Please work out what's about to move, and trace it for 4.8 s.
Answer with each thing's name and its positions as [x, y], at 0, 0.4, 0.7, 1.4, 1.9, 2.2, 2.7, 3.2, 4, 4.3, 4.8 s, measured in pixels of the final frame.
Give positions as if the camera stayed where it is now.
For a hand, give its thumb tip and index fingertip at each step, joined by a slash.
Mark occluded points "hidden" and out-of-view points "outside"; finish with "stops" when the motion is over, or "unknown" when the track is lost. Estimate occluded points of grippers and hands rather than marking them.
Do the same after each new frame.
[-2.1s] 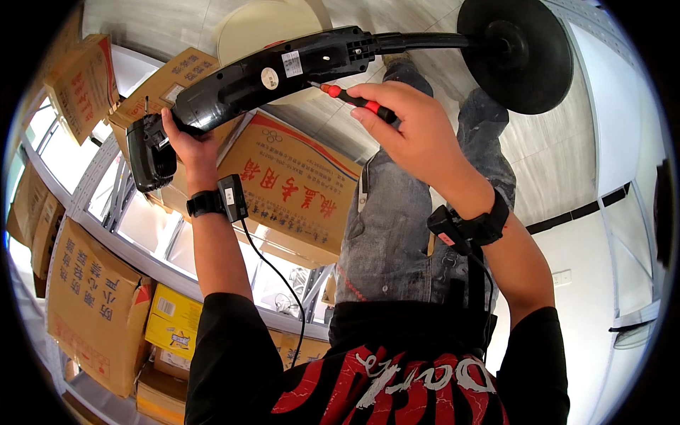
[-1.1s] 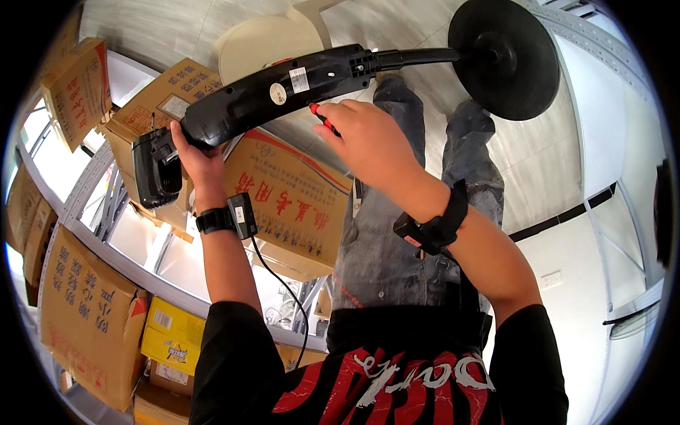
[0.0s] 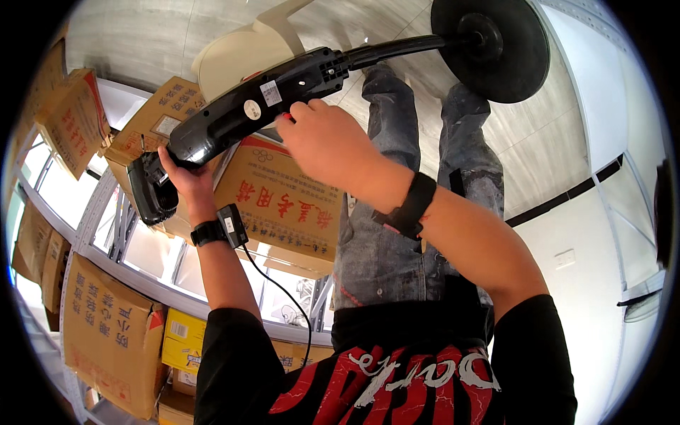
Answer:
black pedestal fan stand: [280, 91] [280, 92] [280, 92] [269, 93] [265, 96] [267, 95] [277, 93] [287, 90] stops
right hand: [295, 142]/[297, 134] [284, 138]/[285, 129] [280, 142]/[282, 133] [281, 146]/[285, 137] [273, 145]/[280, 138] [276, 148]/[280, 142] [286, 141]/[288, 132] [286, 138]/[290, 130] [304, 138]/[307, 132] [294, 140]/[297, 130] [309, 146]/[307, 132]

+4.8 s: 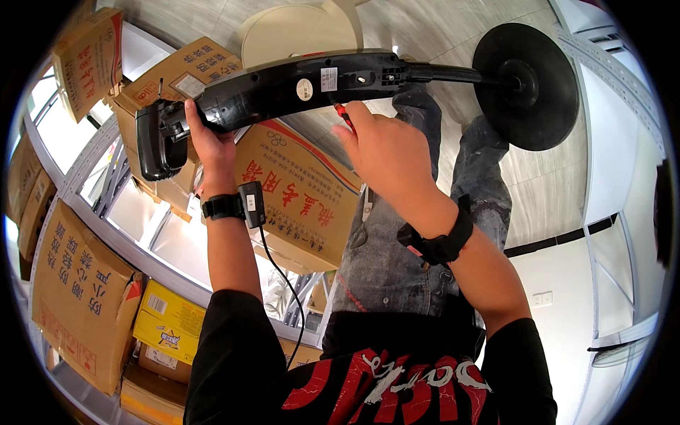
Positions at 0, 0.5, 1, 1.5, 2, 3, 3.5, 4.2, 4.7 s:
black pedestal fan stand: [338, 78] [338, 78] [338, 79] [337, 78] [337, 78] [350, 73] [368, 114] [390, 192] [398, 226]
red and black screwdriver: [344, 116] [339, 107] [348, 113] [346, 112] [356, 121] [522, 149] hidden hidden hidden
left hand: [186, 104]/[202, 91] [187, 102]/[201, 91] [186, 103]/[204, 90] [186, 103]/[201, 90] [185, 103]/[200, 90] [188, 110]/[208, 95] [173, 143]/[189, 115] [174, 231]/[186, 174] [181, 275]/[192, 211]
right hand: [356, 142]/[358, 127] [348, 128]/[356, 120] [351, 130]/[362, 121] [353, 129]/[359, 114] [371, 143]/[367, 126] [537, 181]/[539, 156] unknown

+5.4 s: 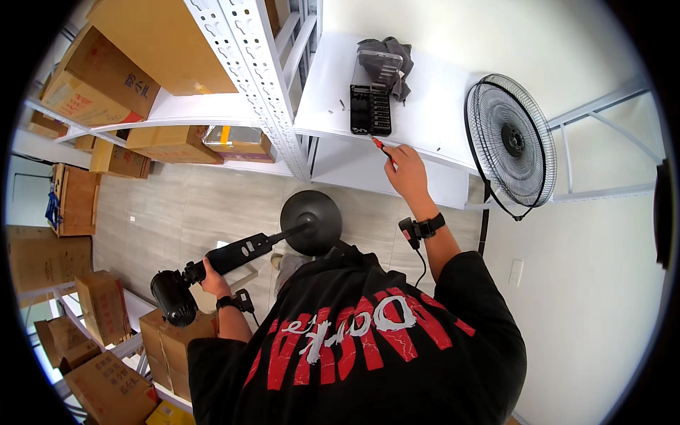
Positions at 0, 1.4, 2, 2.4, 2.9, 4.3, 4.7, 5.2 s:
black pedestal fan stand: [248, 250] [247, 250] [246, 265] [242, 269] [242, 274] stops
red and black screwdriver: [384, 149] [335, 172] [271, 227] [263, 233] [257, 242] stops
left hand: [203, 258]/[203, 262] [208, 264]/[206, 268] [201, 289]/[209, 292] [193, 287]/[199, 289] stops
right hand: [391, 160]/[387, 149] [346, 174]/[344, 166] [277, 226]/[275, 222] [268, 235]/[265, 231] [258, 244]/[258, 241] [254, 243]/[258, 244] [252, 244]/[258, 245] [255, 247]/[262, 248]

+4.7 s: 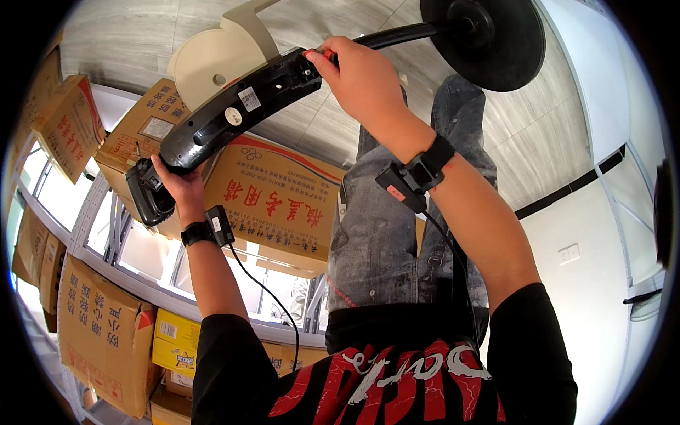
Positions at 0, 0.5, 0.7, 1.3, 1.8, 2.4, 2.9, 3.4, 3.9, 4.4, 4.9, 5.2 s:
red and black screwdriver: [322, 54] [321, 58] [318, 58] [312, 55] [313, 57] [319, 51] [310, 54] [303, 57] [313, 59] [319, 57] [311, 55] [313, 55]
right hand: [311, 59]/[330, 62] [319, 65]/[340, 70] [315, 66]/[336, 70] [310, 65]/[330, 61] [305, 56]/[322, 48] [331, 65]/[332, 60] [320, 63]/[330, 61] [301, 57]/[314, 54] [314, 60]/[323, 57] [325, 65]/[331, 61] [314, 62]/[327, 55] [319, 60]/[332, 57]

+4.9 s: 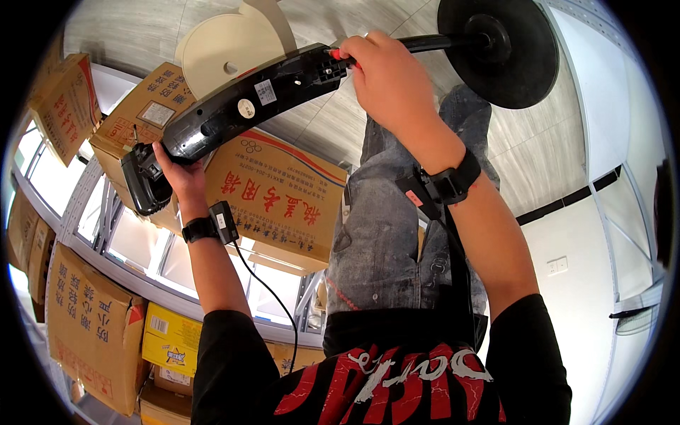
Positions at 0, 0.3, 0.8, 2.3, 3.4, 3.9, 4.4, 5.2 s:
black pedestal fan stand: [275, 89] [274, 89] [274, 89] [269, 87] [275, 111] [293, 126] [288, 135] [293, 133]
red and black screwdriver: [339, 54] [340, 55] [348, 60] [425, 70] hidden hidden hidden hidden
left hand: [156, 145]/[170, 130] [156, 145]/[169, 131] [155, 145]/[168, 131] [152, 148]/[166, 133] [109, 180]/[125, 146] [103, 204]/[116, 165] [108, 213]/[115, 174] [117, 206]/[123, 172]
right hand: [342, 62]/[355, 56] [346, 61]/[360, 59] [351, 71]/[359, 64] [454, 87]/[449, 71] unknown

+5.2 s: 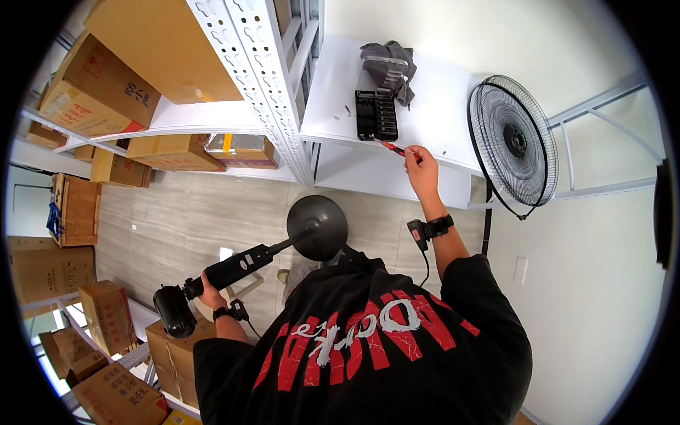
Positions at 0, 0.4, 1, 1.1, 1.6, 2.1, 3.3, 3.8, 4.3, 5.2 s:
right hand: [405, 152]/[405, 151] [397, 156]/[397, 149] [398, 155]/[396, 149] [399, 155]/[396, 148] [396, 150]/[396, 143] [398, 142]/[400, 137] [398, 143]/[400, 137] [399, 145]/[401, 140] [401, 145]/[403, 141] [395, 150]/[391, 143]

